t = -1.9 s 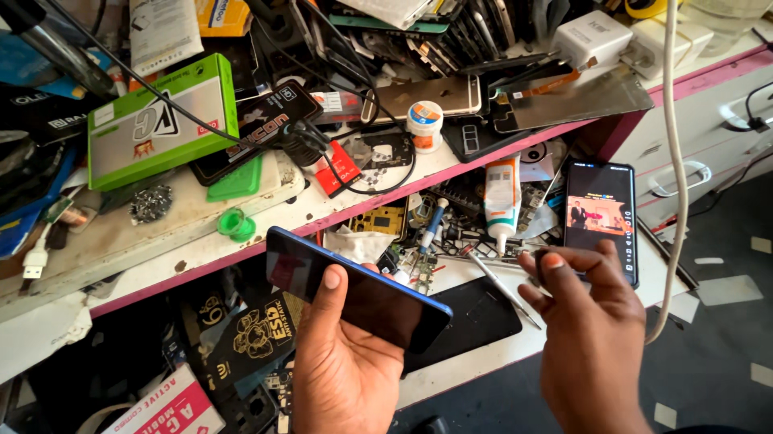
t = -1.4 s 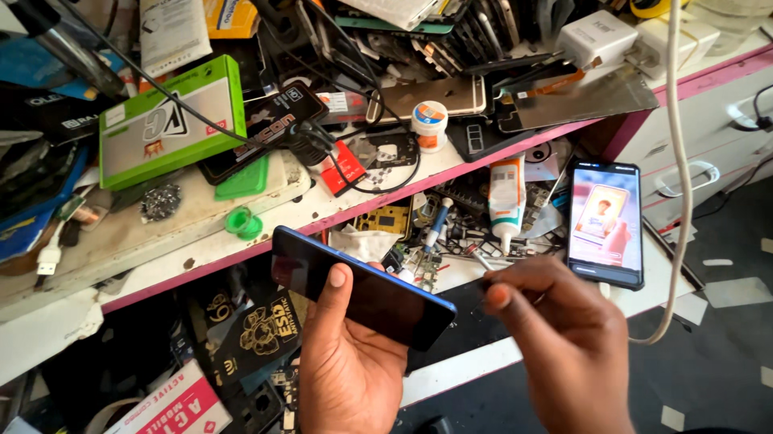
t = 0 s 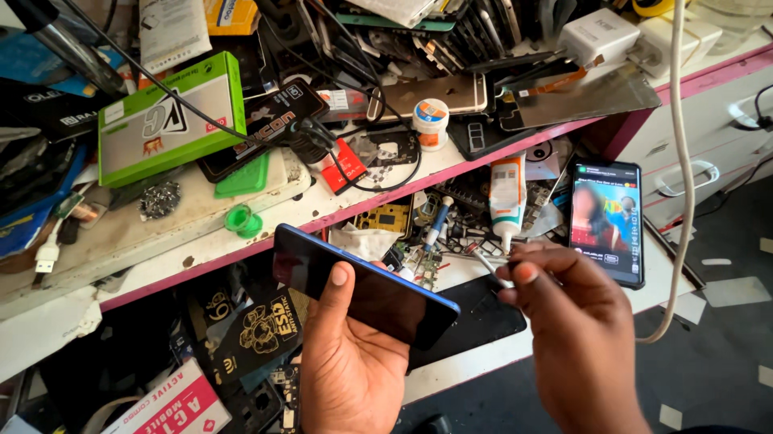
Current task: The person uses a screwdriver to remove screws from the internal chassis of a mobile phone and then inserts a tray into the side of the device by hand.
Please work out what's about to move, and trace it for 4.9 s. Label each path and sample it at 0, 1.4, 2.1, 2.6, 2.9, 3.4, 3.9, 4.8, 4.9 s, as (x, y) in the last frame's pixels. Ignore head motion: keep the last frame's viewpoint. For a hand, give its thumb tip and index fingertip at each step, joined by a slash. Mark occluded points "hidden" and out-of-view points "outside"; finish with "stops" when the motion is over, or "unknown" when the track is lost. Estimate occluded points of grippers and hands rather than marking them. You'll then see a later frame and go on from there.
blue smartphone with dark screen: (366, 287) (363, 293) (347, 283) (362, 287) (366, 289) (364, 286) (370, 296) (395, 307) (393, 308)
small thin metal pry blade: (511, 268) hidden (441, 304) (448, 300) (453, 308) (442, 307) (447, 303) (456, 296) (455, 296)
left hand: (339, 272)/(345, 260) (343, 276)/(349, 254) (291, 257)/(335, 241) (305, 266)/(339, 242) (314, 265)/(351, 240) (318, 263)/(350, 240) (347, 276)/(367, 250) (338, 264)/(367, 244) (335, 266)/(369, 260)
right hand: (528, 272)/(524, 265) (463, 324)/(470, 314) (460, 322)/(457, 303) (461, 316)/(461, 287) (462, 321)/(462, 303) (458, 325)/(456, 302) (447, 329)/(451, 309) (467, 315)/(471, 296) (465, 317)/(467, 298)

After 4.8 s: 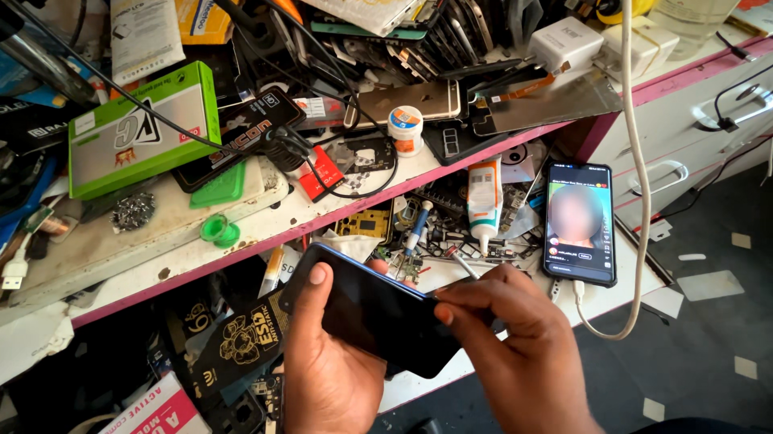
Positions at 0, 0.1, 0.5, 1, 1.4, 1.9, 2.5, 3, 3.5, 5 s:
blue smartphone with dark screen: (372, 311) (371, 312) (371, 315) (367, 316) (377, 325) (378, 325) (367, 325) (383, 333) (388, 335) (398, 333)
small thin metal pry blade: (432, 298) (431, 298) (428, 299) (422, 303) (419, 305) (423, 305) (426, 309) (428, 313) (431, 313) hidden
left hand: (313, 270)/(343, 249) (311, 273)/(346, 265) (303, 270)/(346, 264) (298, 273)/(347, 264) (328, 277)/(365, 272) (322, 277)/(369, 271) (311, 281)/(362, 277) (336, 290)/(380, 291) (350, 297)/(383, 289) (354, 273)/(384, 255)
right hand: (443, 316)/(446, 297) (442, 318)/(442, 299) (441, 316)/(442, 297) (434, 324)/(434, 302) (433, 326)/(436, 306) (431, 324)/(432, 305) (426, 338)/(435, 318) (440, 332)/(448, 307) (442, 329)/(454, 306) (447, 311)/(455, 292)

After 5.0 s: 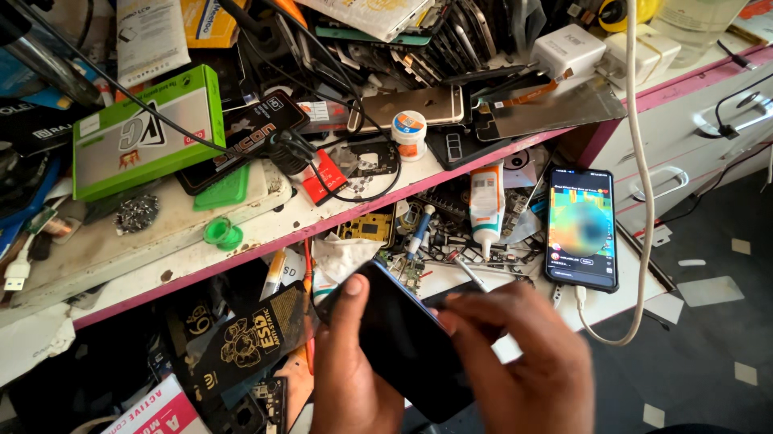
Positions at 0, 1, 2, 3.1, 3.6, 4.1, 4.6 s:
blue smartphone with dark screen: (399, 340) (360, 323) (378, 302) (377, 301) (375, 297) (365, 295) (362, 293)
left hand: (355, 279)/(385, 260) (278, 279)/(312, 261) (383, 297)/(377, 254) (405, 323)/(400, 279) (405, 316)/(336, 240) (371, 297)/(341, 246) (361, 296)/(343, 254)
right hand: (448, 319)/(457, 299) (445, 345)/(420, 325) (448, 370)/(419, 333) (455, 334)/(437, 312) (449, 338)/(433, 315) (462, 341)/(430, 300) (453, 339)/(429, 294)

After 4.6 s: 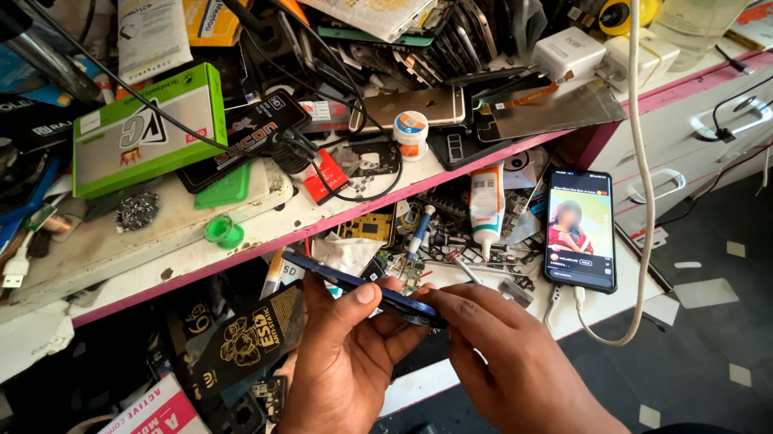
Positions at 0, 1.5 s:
blue smartphone with dark screen: (364, 291) (387, 295)
left hand: (363, 293)/(344, 251) (402, 309)/(342, 242)
right hand: (454, 336)/(431, 291) (452, 359)/(428, 290)

